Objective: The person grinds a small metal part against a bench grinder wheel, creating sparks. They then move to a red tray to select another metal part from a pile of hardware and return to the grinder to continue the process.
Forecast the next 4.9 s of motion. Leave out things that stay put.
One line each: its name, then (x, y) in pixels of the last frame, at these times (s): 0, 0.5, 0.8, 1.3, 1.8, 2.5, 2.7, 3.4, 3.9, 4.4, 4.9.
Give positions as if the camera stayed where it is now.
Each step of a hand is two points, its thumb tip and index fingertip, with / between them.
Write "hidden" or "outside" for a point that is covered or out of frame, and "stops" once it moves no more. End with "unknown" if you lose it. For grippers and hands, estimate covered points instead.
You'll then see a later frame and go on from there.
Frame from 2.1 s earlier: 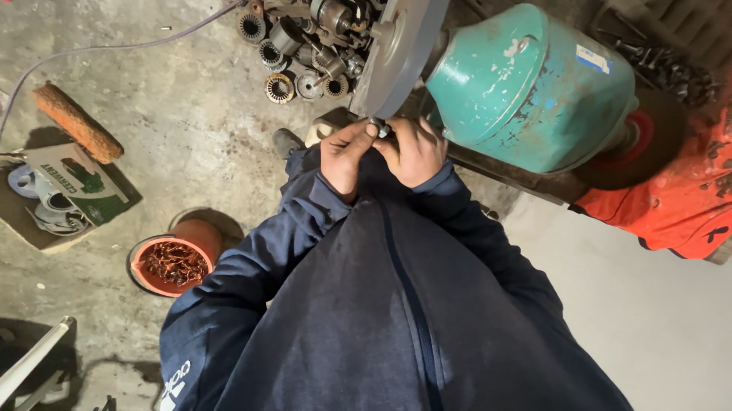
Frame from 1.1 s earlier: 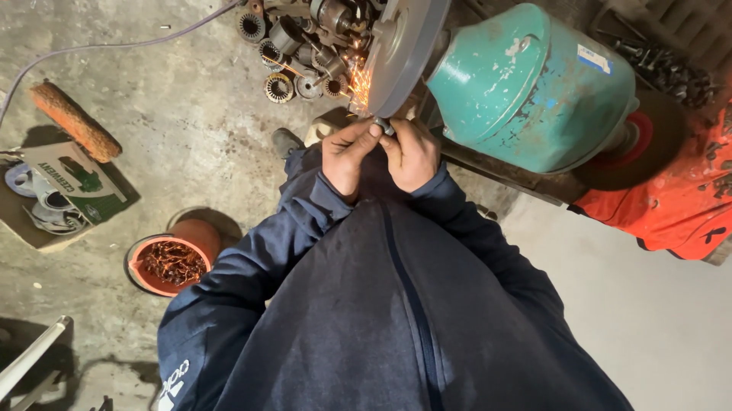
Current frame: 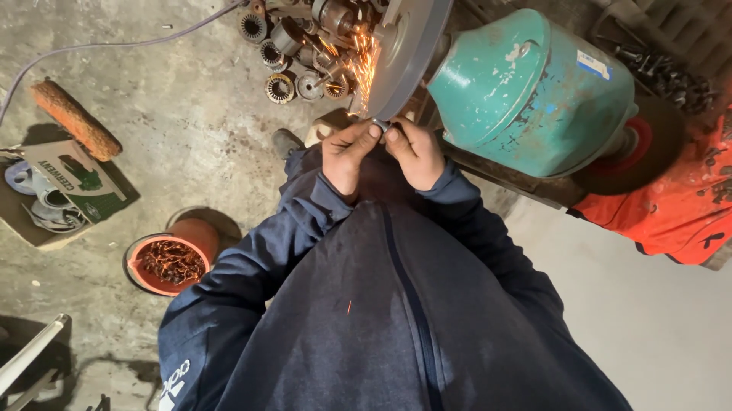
small steel bolt: (382, 126) (382, 127) (384, 128) (376, 133) (386, 129) (399, 133) stops
left hand: (373, 132)/(380, 124) (374, 131)/(382, 128) (373, 135)/(381, 131) (375, 141)/(380, 128) (378, 137)/(387, 122) (393, 141)/(401, 132) (393, 141)/(398, 131) (395, 139)/(402, 132) (391, 141)/(396, 133) stops
right hand: (389, 130)/(381, 129) (398, 125)/(385, 139) (403, 123)/(387, 144) (381, 145)/(379, 143) (388, 142)/(374, 143) (398, 149)/(384, 137) (400, 150)/(386, 138) (399, 149)/(385, 147) (398, 153)/(384, 144) (396, 152)/(385, 142) (398, 154)/(389, 139)

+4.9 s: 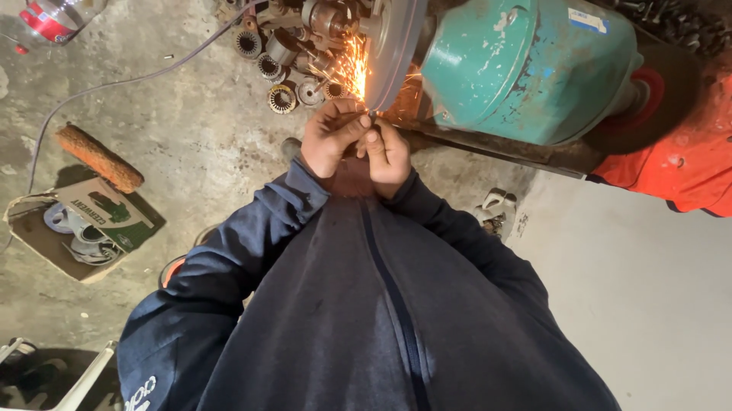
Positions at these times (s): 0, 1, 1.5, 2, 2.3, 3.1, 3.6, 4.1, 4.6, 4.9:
small steel bolt: (372, 115) (372, 117) (371, 117) (371, 115) (371, 115) (372, 117) (372, 116) (373, 118) (374, 136) (374, 131)
left hand: (364, 120)/(365, 110) (364, 119)/(365, 110) (362, 119)/(362, 110) (363, 117)/(365, 110) (362, 116)/(364, 111) (363, 118)/(363, 112) (363, 118)/(365, 112) (363, 119)/(365, 115) (362, 143)/(374, 131) (366, 137)/(376, 127)
right hand: (370, 131)/(361, 120) (370, 130)/(363, 117) (369, 131)/(361, 121) (368, 129)/(362, 118) (369, 129)/(363, 116) (368, 130)/(364, 113) (369, 130)/(366, 115) (370, 130)/(367, 118) (369, 149)/(380, 132) (369, 143)/(383, 124)

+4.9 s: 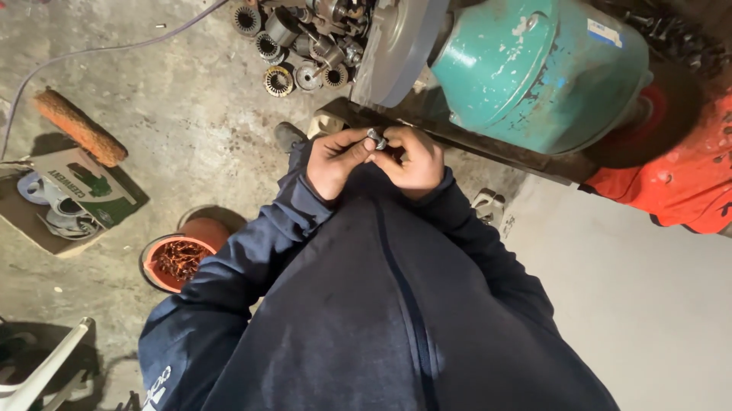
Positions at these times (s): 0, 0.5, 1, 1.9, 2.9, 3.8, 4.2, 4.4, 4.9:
small steel bolt: (377, 139) (372, 132) (381, 121) (383, 125) stops
left hand: (370, 145)/(379, 135) (363, 131)/(377, 129) (370, 124)/(382, 133) stops
right hand: (371, 151)/(388, 133) (377, 143)/(365, 141) (379, 136)/(368, 142) (381, 138)/(370, 145) stops

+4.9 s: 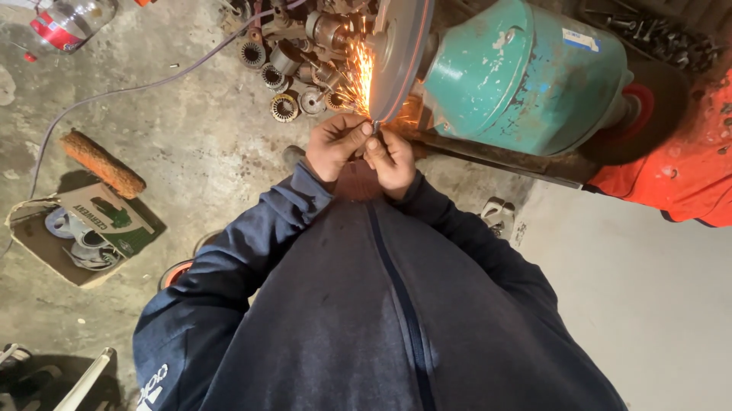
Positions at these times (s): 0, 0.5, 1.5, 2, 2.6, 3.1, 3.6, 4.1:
small steel bolt: (375, 127) (374, 126) (374, 128) (372, 135) (370, 124) (369, 112) stops
left hand: (365, 128)/(371, 126) (363, 127)/(370, 127) (365, 128)/(370, 127) (361, 139)/(372, 135) (363, 130)/(375, 124) (366, 121)/(376, 114) (368, 122)/(376, 113) (362, 119)/(370, 107)
right hand: (372, 140)/(364, 149) (369, 141)/(363, 145) (369, 140)/(363, 141) (368, 148)/(374, 144) (374, 130)/(382, 116) (378, 119)/(379, 114) (380, 116)/(384, 100) (375, 116)/(380, 107)

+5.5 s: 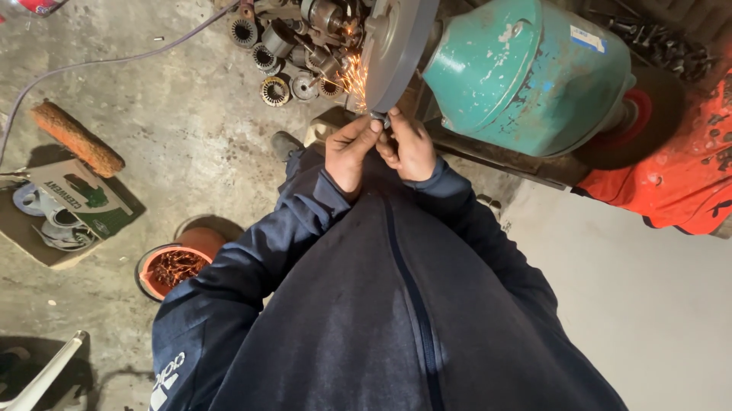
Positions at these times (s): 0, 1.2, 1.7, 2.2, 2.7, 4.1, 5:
small steel bolt: (381, 119) (372, 121) (376, 120) (382, 117) (424, 123) hidden hidden
left hand: (375, 126)/(388, 126) (365, 130)/(375, 122) (369, 126)/(372, 121) (370, 131)/(375, 120) (402, 157)/(410, 160) (361, 91)/(359, 93) (353, 76)/(330, 67)
right hand: (396, 108)/(384, 131) (381, 129)/(386, 113) (380, 126)/(386, 112) (385, 121)/(382, 110) (446, 126)/(427, 126) (664, 110)/(679, 102) (460, 204)/(465, 202)

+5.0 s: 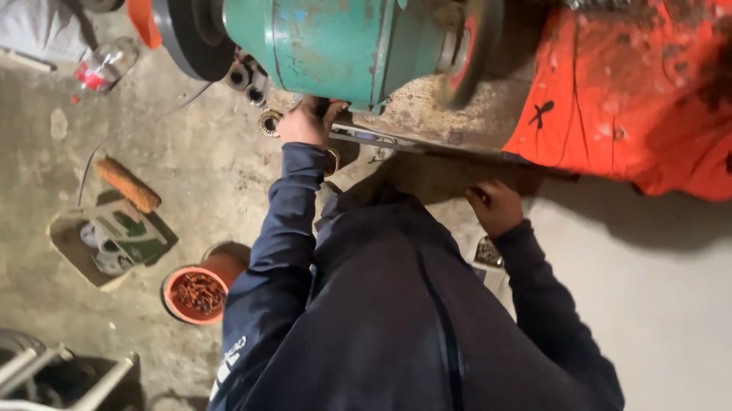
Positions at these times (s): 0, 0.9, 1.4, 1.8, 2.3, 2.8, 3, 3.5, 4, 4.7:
red-orange shirt cloth: (635, 91) (544, 100) (510, 104) (512, 113) (560, 95) stops
pile of rusty bolts and washers: hidden hidden hidden (585, 92) (592, 62) (592, 58) (583, 51) (609, 56) (610, 59) (589, 104)
left hand: (346, 103)/(326, 100) (382, 106)/(386, 109) (450, 130)/(470, 112) (411, 157)/(429, 150) (455, 117)/(467, 101) (502, 35)/outside (486, 31)/(501, 8) (484, 29)/(485, 16) (508, 71)/(501, 38) (520, 88)/(530, 57)
right hand: (469, 191)/(475, 188) (471, 209)/(480, 203) (615, 188)/(635, 195) (608, 209)/(616, 215) (522, 128)/(535, 112) (507, 56)/(518, 32) (548, 59)/(547, 39) (520, 74)/(519, 48) (529, 84)/(531, 56) (573, 92)/(578, 66)

